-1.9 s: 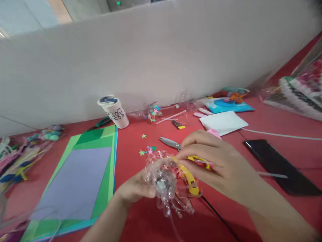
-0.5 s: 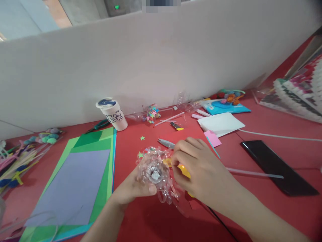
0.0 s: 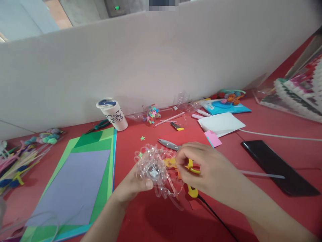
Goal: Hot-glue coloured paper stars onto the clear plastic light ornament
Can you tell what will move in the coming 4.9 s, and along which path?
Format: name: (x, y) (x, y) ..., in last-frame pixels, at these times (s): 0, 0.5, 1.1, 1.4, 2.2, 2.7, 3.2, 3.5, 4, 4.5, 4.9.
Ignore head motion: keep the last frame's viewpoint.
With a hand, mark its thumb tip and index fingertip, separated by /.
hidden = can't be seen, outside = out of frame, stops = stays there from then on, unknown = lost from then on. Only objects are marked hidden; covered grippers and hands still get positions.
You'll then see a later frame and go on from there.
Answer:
clear plastic light ornament: (154, 172) (154, 174) (153, 170) (153, 169) (155, 171) (154, 167) (155, 166) (156, 166) (157, 162) stops
left hand: (152, 183)/(159, 154) (149, 181)/(159, 150) (148, 183)/(159, 149) (151, 184)/(155, 147) (145, 171)/(160, 154) (143, 166)/(160, 164) (164, 168)/(153, 146) (161, 167)/(151, 145) (167, 177)/(154, 143) (165, 176)/(148, 141) (167, 181)/(152, 144)
right hand: (186, 165)/(186, 170) (181, 158)/(176, 159) (181, 157)/(178, 159) (179, 159)/(177, 162) (180, 172)/(179, 177) (182, 160)/(173, 157) (155, 194)/(157, 138) (155, 193)/(153, 144) (161, 178)/(156, 140) (161, 173)/(158, 137) (165, 180)/(160, 137)

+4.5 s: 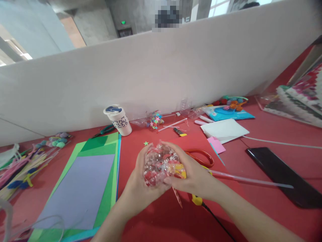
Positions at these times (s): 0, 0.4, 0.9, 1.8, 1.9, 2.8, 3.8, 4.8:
clear plastic light ornament: (161, 166) (161, 166) (157, 181) (159, 196) (163, 200) (149, 189) (162, 198) (165, 195)
left hand: (168, 182)/(152, 146) (171, 187)/(156, 150) (171, 199)/(155, 165) (173, 203)/(157, 175) (174, 206)/(159, 178) (142, 179)/(144, 170) (135, 180)/(151, 181) (133, 188)/(155, 184)
right hand: (165, 178)/(162, 143) (168, 185)/(163, 143) (156, 184)/(152, 164) (170, 174)/(157, 171) (174, 176)/(160, 175) (171, 188)/(174, 186) (166, 201)/(161, 192) (168, 192)/(165, 185)

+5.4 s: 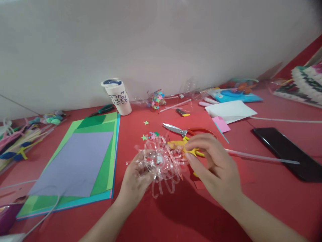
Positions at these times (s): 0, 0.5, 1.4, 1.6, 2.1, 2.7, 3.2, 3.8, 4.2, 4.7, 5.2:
clear plastic light ornament: (160, 161) (158, 162) (164, 170) (160, 164) (158, 158) (162, 168) (160, 173) (163, 174) (163, 168) (164, 169) (163, 171)
left hand: (163, 169)/(157, 155) (163, 169)/(155, 155) (165, 177)/(162, 161) (163, 170)/(160, 158) (161, 165)/(159, 166) (162, 174)/(156, 160) (146, 169)/(147, 155) (155, 166)/(159, 150) (153, 155)/(159, 148) (155, 163)/(161, 161) (157, 165)/(163, 159)
right hand: (189, 155)/(186, 153) (173, 176)/(167, 176) (185, 148)/(179, 154) (190, 150)/(183, 151) (176, 168)/(175, 172) (175, 149)/(171, 147) (166, 160)/(166, 154) (172, 163)/(168, 172) (173, 163)/(172, 170) (175, 166)/(170, 173) (170, 167)/(164, 169)

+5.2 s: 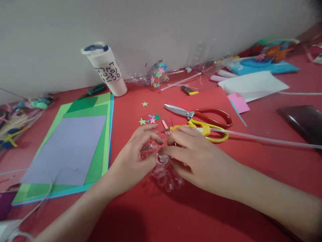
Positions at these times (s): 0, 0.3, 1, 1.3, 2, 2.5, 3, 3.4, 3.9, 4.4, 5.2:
clear plastic light ornament: (163, 161) (161, 160) (163, 160) (162, 162) (162, 160) (161, 158) (162, 160) (161, 159) (161, 157) (158, 157) (158, 158)
left hand: (155, 154)/(163, 147) (148, 150)/(158, 152) (153, 158)/(160, 154) (153, 161)/(158, 164) (153, 156)/(161, 158) (145, 160)/(156, 153) (160, 152)/(158, 157) (154, 159)/(159, 160) (157, 153)/(159, 153) (149, 160)/(156, 142) (148, 162)/(157, 134)
right hand: (171, 156)/(164, 158) (170, 151)/(172, 158) (175, 151)/(173, 157) (174, 148)/(169, 160) (167, 152)/(167, 157) (173, 149)/(171, 155) (171, 152)/(170, 156) (174, 149)/(170, 155) (175, 143)/(173, 154) (178, 142)/(168, 148) (169, 152)/(171, 162)

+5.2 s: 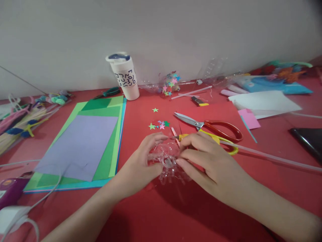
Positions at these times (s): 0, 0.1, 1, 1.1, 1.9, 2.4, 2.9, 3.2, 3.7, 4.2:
clear plastic light ornament: (169, 163) (167, 164) (168, 167) (168, 166) (172, 170) (174, 169) (174, 171) (176, 173) (175, 175) (176, 168)
left hand: (158, 166)/(168, 140) (158, 165)/(169, 140) (167, 170)/(172, 142) (171, 175)/(175, 148) (175, 172)/(172, 142) (165, 177)/(177, 160) (170, 163)/(174, 162) (169, 164)/(175, 163) (171, 164)/(175, 170) (168, 171)/(175, 160)
right hand: (181, 158)/(182, 168) (180, 157)/(188, 169) (179, 163)/(176, 168) (180, 164)/(179, 170) (180, 164)/(184, 171) (185, 168)/(188, 176) (180, 163)/(183, 171) (181, 164)/(181, 170) (182, 164)/(183, 173) (187, 165)/(184, 170)

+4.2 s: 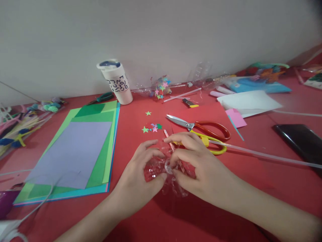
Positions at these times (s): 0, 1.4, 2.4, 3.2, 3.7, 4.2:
yellow hot glue gun: (198, 140) (198, 140) (198, 123) (201, 128) stops
left hand: (160, 173)/(165, 162) (155, 169)/(156, 155) (138, 144)/(140, 143) (152, 127)/(151, 125) (153, 137)/(154, 139) (150, 132)/(153, 129)
right hand: (177, 167)/(174, 172) (202, 144)/(203, 149) (199, 137)/(198, 136) (202, 139)/(206, 136) (202, 138)/(203, 135) (201, 138)/(199, 136)

